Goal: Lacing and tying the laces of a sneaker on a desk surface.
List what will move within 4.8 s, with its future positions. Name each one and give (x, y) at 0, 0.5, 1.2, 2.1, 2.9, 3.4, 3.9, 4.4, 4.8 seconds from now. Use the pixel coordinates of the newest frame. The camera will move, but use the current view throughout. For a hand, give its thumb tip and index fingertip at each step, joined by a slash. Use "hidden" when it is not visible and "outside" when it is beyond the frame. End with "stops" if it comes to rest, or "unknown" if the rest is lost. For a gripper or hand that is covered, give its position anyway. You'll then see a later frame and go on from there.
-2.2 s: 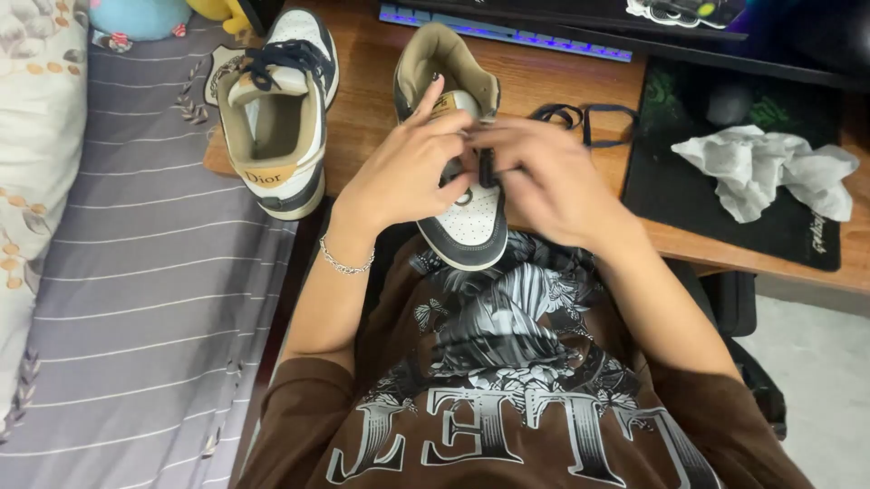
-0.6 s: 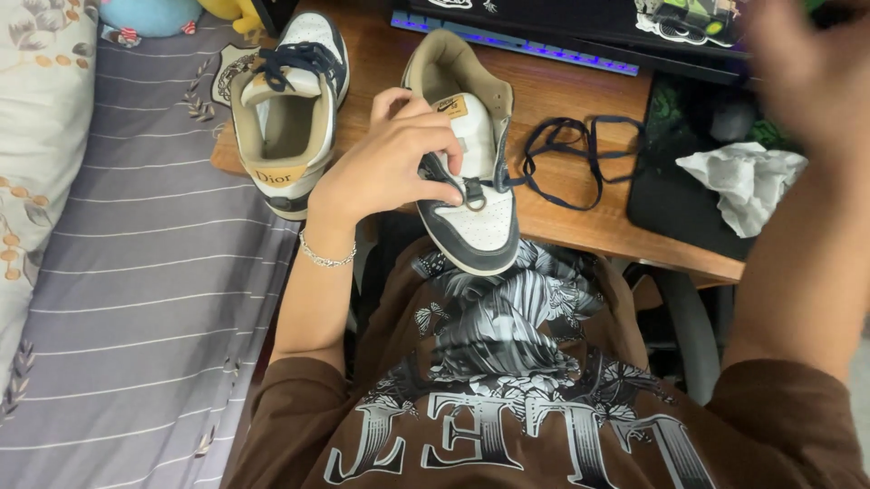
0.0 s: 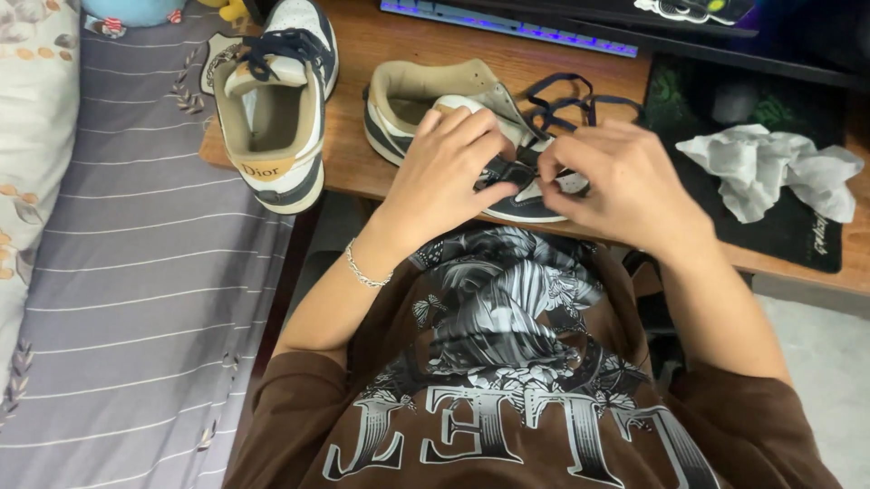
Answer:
navy shoelace: (571, 109) (576, 113) (576, 118) (577, 105) (575, 105) (577, 124) (582, 131) (579, 110) (575, 105)
left hand: (516, 189)/(501, 157) (513, 185)/(504, 164) (512, 184)/(506, 171) (515, 189)/(497, 177) (508, 180)/(478, 181) (509, 170)/(491, 174) (503, 162)/(492, 171) (506, 164)/(498, 172) (511, 170)/(506, 172)
right hand: (544, 174)/(553, 178) (542, 184)/(551, 189) (528, 188)/(540, 195) (534, 177)/(514, 174) (512, 163)/(508, 156) (577, 267)/(551, 170) (602, 203)/(610, 179) (623, 116)/(620, 108) (518, 192)/(519, 164)

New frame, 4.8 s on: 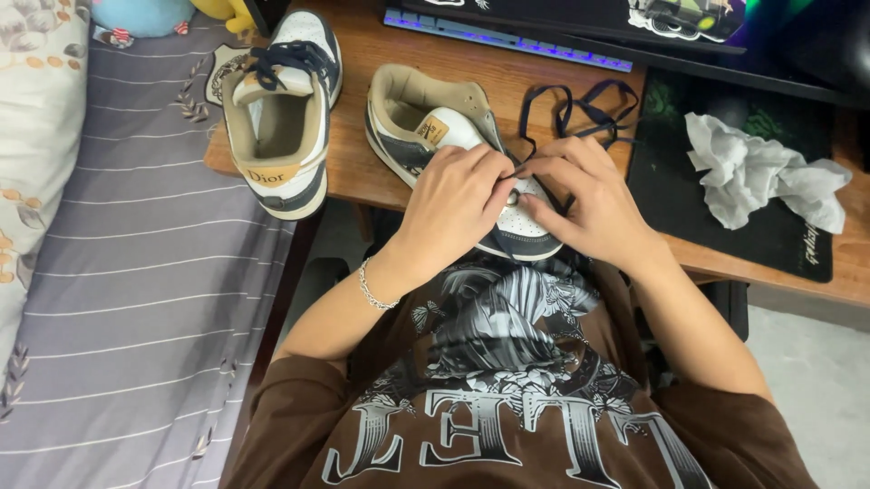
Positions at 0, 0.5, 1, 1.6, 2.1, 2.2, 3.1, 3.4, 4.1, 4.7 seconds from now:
navy shoelace: (574, 115) (576, 114) (576, 114) (577, 113) (581, 116) (578, 116) (572, 144) (582, 140) (580, 139) (590, 141)
left hand: (512, 178)/(507, 179) (505, 181)/(506, 179) (508, 162)/(509, 160) (510, 166)/(512, 156) (506, 167)/(512, 162) (506, 166)/(511, 161) (519, 160)/(490, 170) (512, 161)/(492, 164) (511, 148)/(492, 156) (505, 124)/(485, 135)
right hand: (518, 199)/(519, 172) (512, 179)/(513, 170) (512, 166)/(513, 161) (508, 167)/(510, 161) (512, 207)/(557, 150) (502, 243)/(566, 178) (578, 120)/(604, 109) (481, 230)/(521, 144) (473, 219)/(506, 145) (481, 175)/(502, 155)

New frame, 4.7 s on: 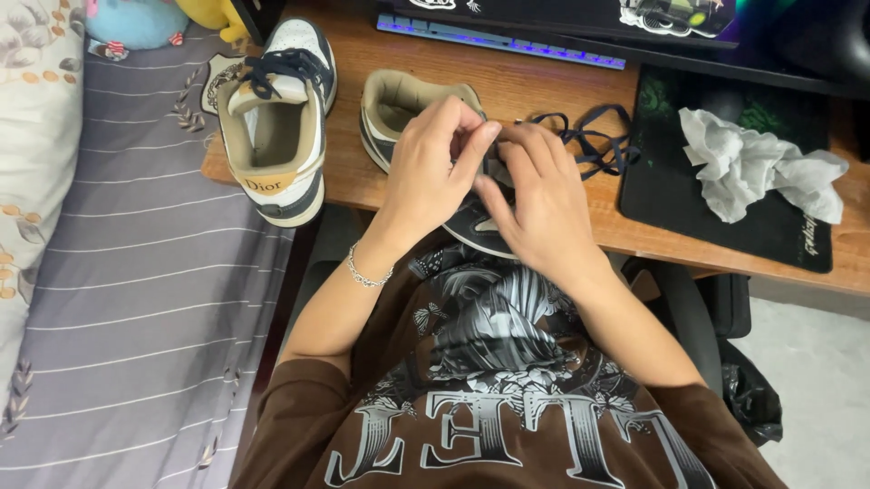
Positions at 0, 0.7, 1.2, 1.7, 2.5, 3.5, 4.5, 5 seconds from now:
left hand: (497, 126)/(477, 138) (499, 151)/(500, 155) (502, 148)/(501, 151) (482, 119)/(478, 129) (492, 119)/(489, 126) (488, 125)/(493, 134) (483, 112)/(494, 104) (502, 175)/(500, 146)
right hand: (475, 178)/(496, 157) (499, 161)/(501, 175) (488, 174)/(498, 174) (470, 182)/(494, 124) (486, 170)/(490, 167) (475, 178)/(494, 142) (486, 172)/(490, 170) (491, 172)/(491, 174)

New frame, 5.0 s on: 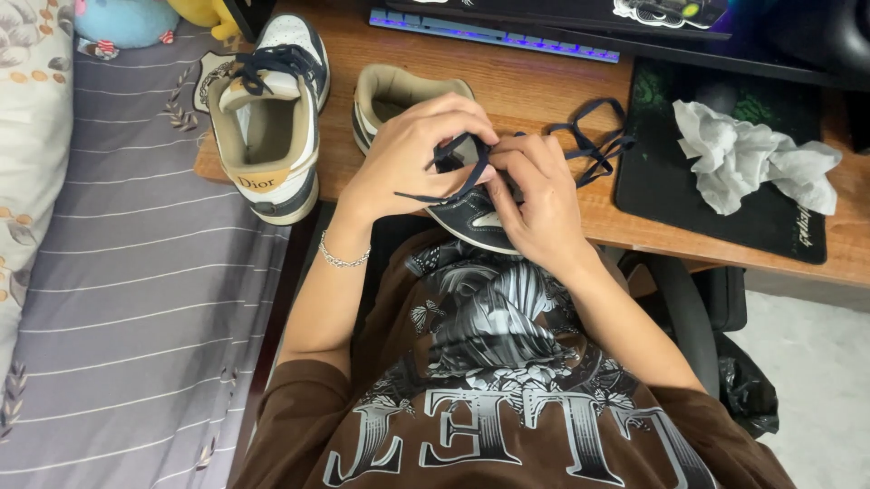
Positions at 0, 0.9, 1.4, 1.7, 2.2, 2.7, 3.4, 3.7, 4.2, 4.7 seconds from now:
navy shoelace: (579, 141) (493, 162) (496, 165) (494, 163) (467, 130) (416, 107) (418, 110) (447, 128) (493, 152) (432, 122)
left hand: (497, 171)/(495, 141) (488, 144)/(496, 140) (495, 158)/(503, 149) (497, 149)/(506, 149) (461, 105)/(482, 106) (364, 21)/(387, 27) (379, 28)/(404, 47) (382, 38)/(401, 52) (381, 55)/(403, 69) (381, 56)/(400, 77)
right hand: (487, 169)/(486, 170) (488, 168)/(493, 161) (497, 162)/(498, 171) (493, 162)/(499, 167) (473, 178)/(494, 129) (457, 196)/(481, 143) (469, 203)/(486, 131) (560, 214)/(546, 176) (646, 98)/(624, 65) (461, 159)/(458, 107)

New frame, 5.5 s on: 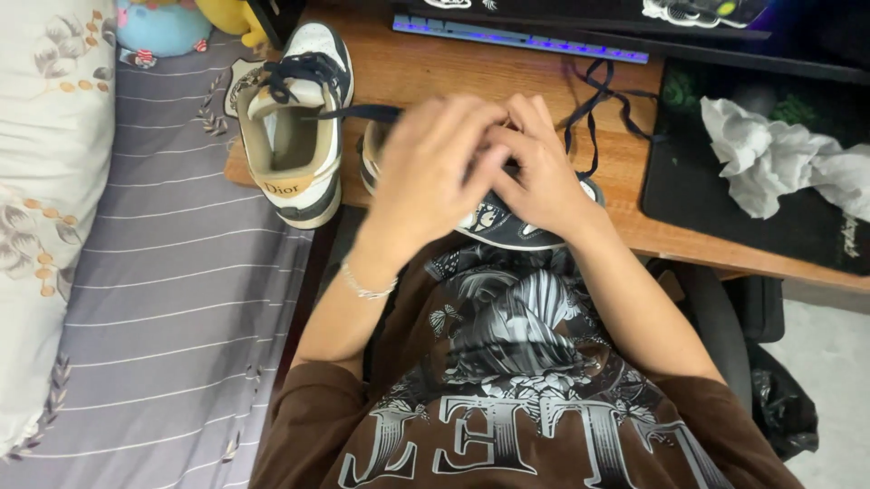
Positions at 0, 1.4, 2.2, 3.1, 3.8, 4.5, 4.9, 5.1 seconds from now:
navy shoelace: (578, 136) (428, 141) (428, 144) (354, 127) (391, 139) (340, 119) (355, 118) (357, 116)
left hand: (492, 144)/(490, 111) (343, 85)/(346, 122) (388, 85)/(394, 96) (496, 146)/(451, 174) (280, 72)/(272, 128) (469, 126)/(462, 126) (477, 140)/(451, 159) (486, 150)/(443, 172)
right hand: (476, 149)/(473, 152) (472, 224)/(505, 142) (498, 226)/(532, 143) (501, 229)/(534, 151) (500, 230)/(534, 149) (497, 226)/(530, 147) (498, 228)/(531, 151) (503, 238)/(525, 139)

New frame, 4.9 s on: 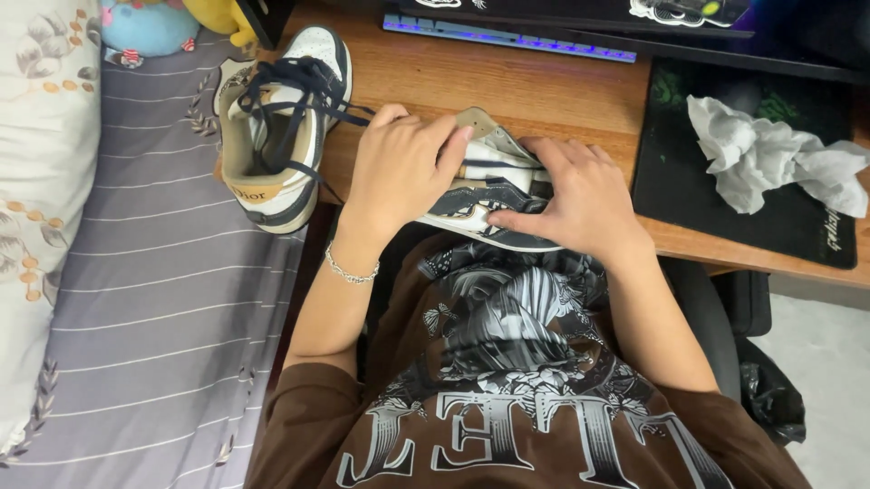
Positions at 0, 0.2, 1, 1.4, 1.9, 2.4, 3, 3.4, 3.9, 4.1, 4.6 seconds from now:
white and navy sneaker: (480, 182) (482, 183) (478, 176) (474, 199) (473, 200) (477, 202) (483, 194) (481, 195) stops
navy shoelace: (347, 115) (349, 113) (430, 129) (420, 138) (426, 138) (449, 141) (451, 124) stops
left hand: (469, 137)/(443, 156) (478, 147)/(435, 169) (398, 86)/(362, 124) (376, 56)/(344, 115) (383, 55)/(352, 118) (453, 99)/(422, 81) (511, 198)/(508, 182) (514, 192)/(510, 191) (519, 199)/(514, 189) (518, 200)/(511, 194) (518, 193)/(508, 198)
right hand: (491, 225)/(522, 148) (496, 234)/(516, 135) (507, 233)/(523, 138) (540, 200)/(524, 170) (532, 220)/(527, 212) (533, 216)/(537, 204) (531, 203)/(533, 198) (528, 204)/(534, 199) (538, 200)/(545, 195) (537, 202)/(547, 195) (534, 220)/(530, 212)

